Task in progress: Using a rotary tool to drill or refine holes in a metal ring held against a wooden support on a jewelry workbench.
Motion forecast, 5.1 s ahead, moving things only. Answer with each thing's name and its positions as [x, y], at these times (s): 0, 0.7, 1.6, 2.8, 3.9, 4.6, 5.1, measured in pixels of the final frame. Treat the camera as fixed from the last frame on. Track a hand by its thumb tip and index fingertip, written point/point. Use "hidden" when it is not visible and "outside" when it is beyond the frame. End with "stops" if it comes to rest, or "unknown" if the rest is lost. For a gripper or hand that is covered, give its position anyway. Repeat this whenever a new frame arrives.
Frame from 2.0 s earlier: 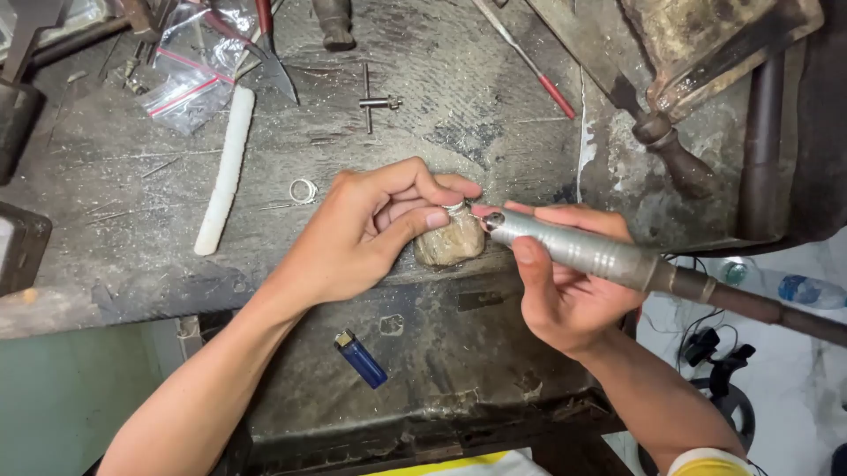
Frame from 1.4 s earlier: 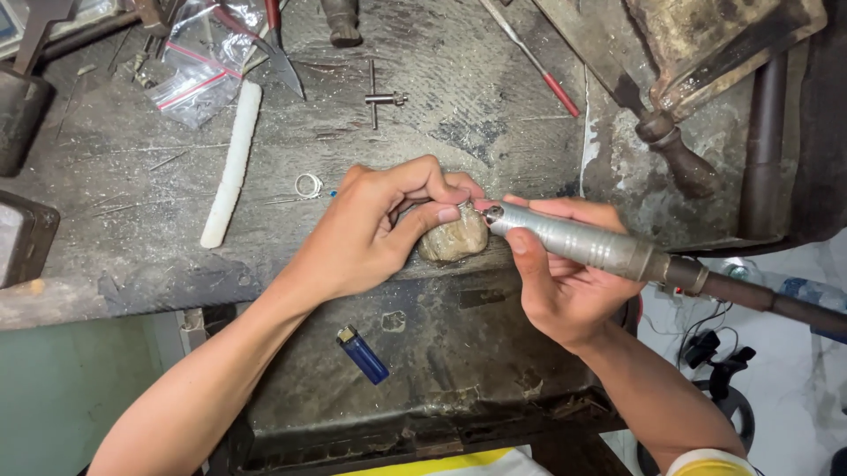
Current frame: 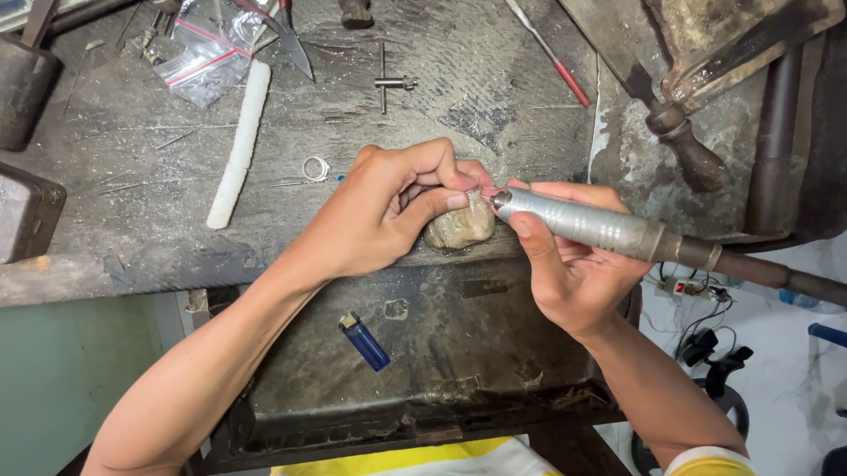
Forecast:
silver rotary tool handpiece: [586, 225] [582, 222] [599, 233] [617, 230] [597, 252] [611, 242] [614, 242]
silver ring: [472, 193] [470, 196] [471, 192] hidden [377, 215] stops
left hand: [468, 193]/[446, 202] [466, 194]/[447, 200] [465, 192]/[450, 199] [401, 227]/[419, 217] [486, 261]/[484, 257] [412, 332]/[453, 301] [396, 270]/[405, 243]
right hand: [520, 213]/[542, 191] [512, 213]/[535, 186] [535, 220]/[560, 195] [557, 226]/[576, 195] [546, 258]/[546, 232] [561, 252]/[560, 224] [563, 251]/[565, 222]

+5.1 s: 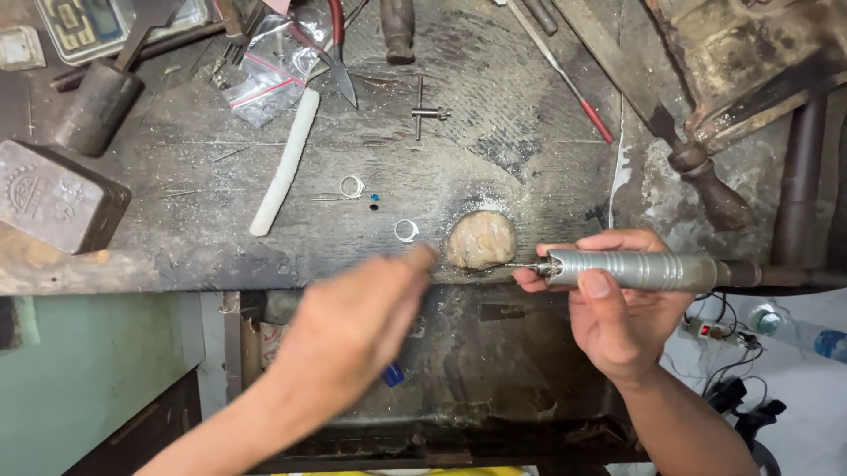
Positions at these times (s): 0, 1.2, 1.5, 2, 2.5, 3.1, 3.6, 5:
silver rotary tool handpiece: [633, 270] [602, 278] [594, 280] [636, 251] [645, 237] [620, 234] [612, 247] [585, 259]
silver ring: [406, 230] [406, 230] [406, 230] [406, 230] [470, 214] [495, 207] [499, 210] [503, 211]
white wax stick: [288, 163] [473, 275] [470, 270] [270, 176] [224, 159] stops
left hand: [420, 282]/[431, 257] [467, 281]/[487, 280] [462, 280]/[484, 272] [299, 173]/[294, 147] [485, 227]/[491, 198] [486, 211]/[505, 204] [492, 218]/[491, 220] [493, 212]/[473, 214]
right hand: [582, 275]/[585, 248] [555, 281]/[559, 255] [546, 282]/[551, 256] [594, 251]/[614, 217] [614, 236]/[628, 211] [581, 235]/[589, 209] [566, 243]/[580, 221] [525, 253]/[553, 221]

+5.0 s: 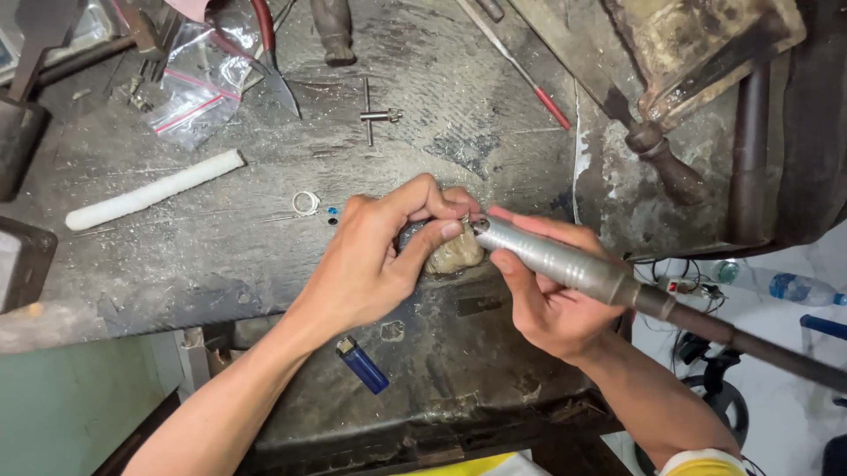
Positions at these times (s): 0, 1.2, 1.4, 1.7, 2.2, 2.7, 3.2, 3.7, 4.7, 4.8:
silver rotary tool handpiece: [553, 259] [571, 261] [568, 261] [568, 255] [567, 258] stops
right hand: [493, 257]/[518, 223] [515, 250]/[539, 225] [507, 250]/[533, 223] [507, 246]/[529, 221] [499, 251]/[525, 222] [500, 261]/[527, 225] [509, 257]/[533, 227] [499, 257]/[522, 224] stops

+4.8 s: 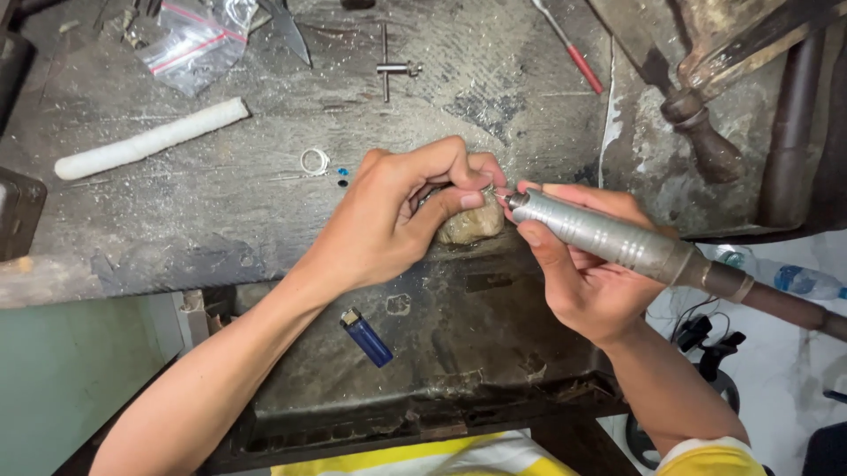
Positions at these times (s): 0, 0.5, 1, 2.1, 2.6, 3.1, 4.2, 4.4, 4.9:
silver rotary tool handpiece: [601, 235] [602, 235] [590, 238] [630, 238] [632, 234] [616, 262] [609, 249] [603, 249] [604, 269]
silver ring: [488, 192] [488, 193] [490, 195] [466, 183] [423, 192] [383, 200] stops
white wax stick: [152, 141] [152, 141] [152, 141] [152, 141] [152, 141] [152, 141] [152, 141] [150, 142] [455, 250]
left hand: [483, 191]/[458, 205] [481, 191]/[453, 203] [484, 195]/[458, 208] [466, 197]/[462, 156] [443, 246]/[450, 212] [511, 266]/[511, 257] [236, 170]/[203, 138] [180, 136]/[175, 126] [465, 256]/[476, 201]
right hand: [526, 223]/[556, 192] [524, 221]/[552, 187] [518, 231]/[541, 193] [564, 233]/[570, 197] [573, 240]/[575, 206] [570, 275]/[557, 236] [562, 268]/[551, 233] [555, 265]/[549, 232] [551, 275]/[547, 236]

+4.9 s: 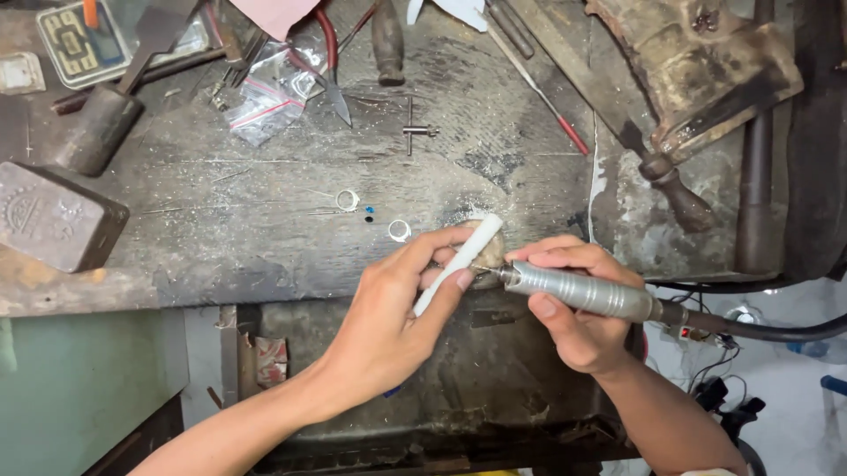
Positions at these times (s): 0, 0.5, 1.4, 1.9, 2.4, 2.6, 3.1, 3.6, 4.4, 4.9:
silver rotary tool handpiece: [582, 291] [605, 268] [621, 240] [610, 242] [601, 253] [597, 256] [591, 251] [589, 251] [603, 260] [593, 262]
silver ring: [398, 230] [398, 230] [483, 214] [484, 219] [487, 222] stops
white wax stick: [457, 266] [382, 218] [263, 174] stops
left hand: [465, 276]/[476, 232] [389, 228]/[386, 184] [477, 218]/[501, 195] [473, 216]/[496, 213] [479, 223]/[487, 225] [486, 223]/[478, 227] [484, 223]/[468, 230] [482, 223]/[463, 232] [481, 222]/[462, 229] [485, 222]/[470, 229]
right hand: [538, 295]/[535, 263] [562, 271]/[563, 244] [588, 243]/[607, 219] [572, 244]/[593, 220] [557, 252]/[577, 232] [548, 253]/[577, 235] [540, 247]/[571, 224] [530, 245]/[551, 222] [539, 251]/[563, 225] [535, 253]/[558, 229]

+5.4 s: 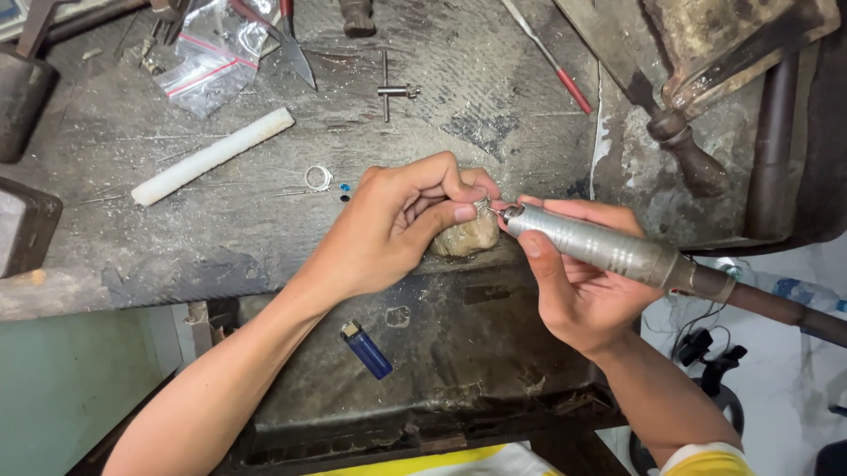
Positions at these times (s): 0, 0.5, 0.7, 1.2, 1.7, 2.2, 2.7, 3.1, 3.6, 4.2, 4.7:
left hand: [474, 208]/[451, 220] [473, 207]/[448, 220] [470, 207]/[447, 220] [470, 207]/[445, 219] [467, 210]/[461, 219] [465, 207]/[454, 216] [462, 210]/[452, 218] [463, 209]/[448, 214] [465, 210]/[448, 217] [468, 211]/[450, 221] [467, 210]/[470, 210]
right hand: [524, 235]/[552, 207] [517, 236]/[546, 207] [515, 237]/[546, 205] [508, 238]/[536, 201] [524, 241]/[547, 210] [516, 239]/[544, 206] [512, 241]/[538, 207] [509, 241]/[535, 207] [510, 237]/[533, 204] [511, 239]/[529, 207] [521, 243]/[543, 209]

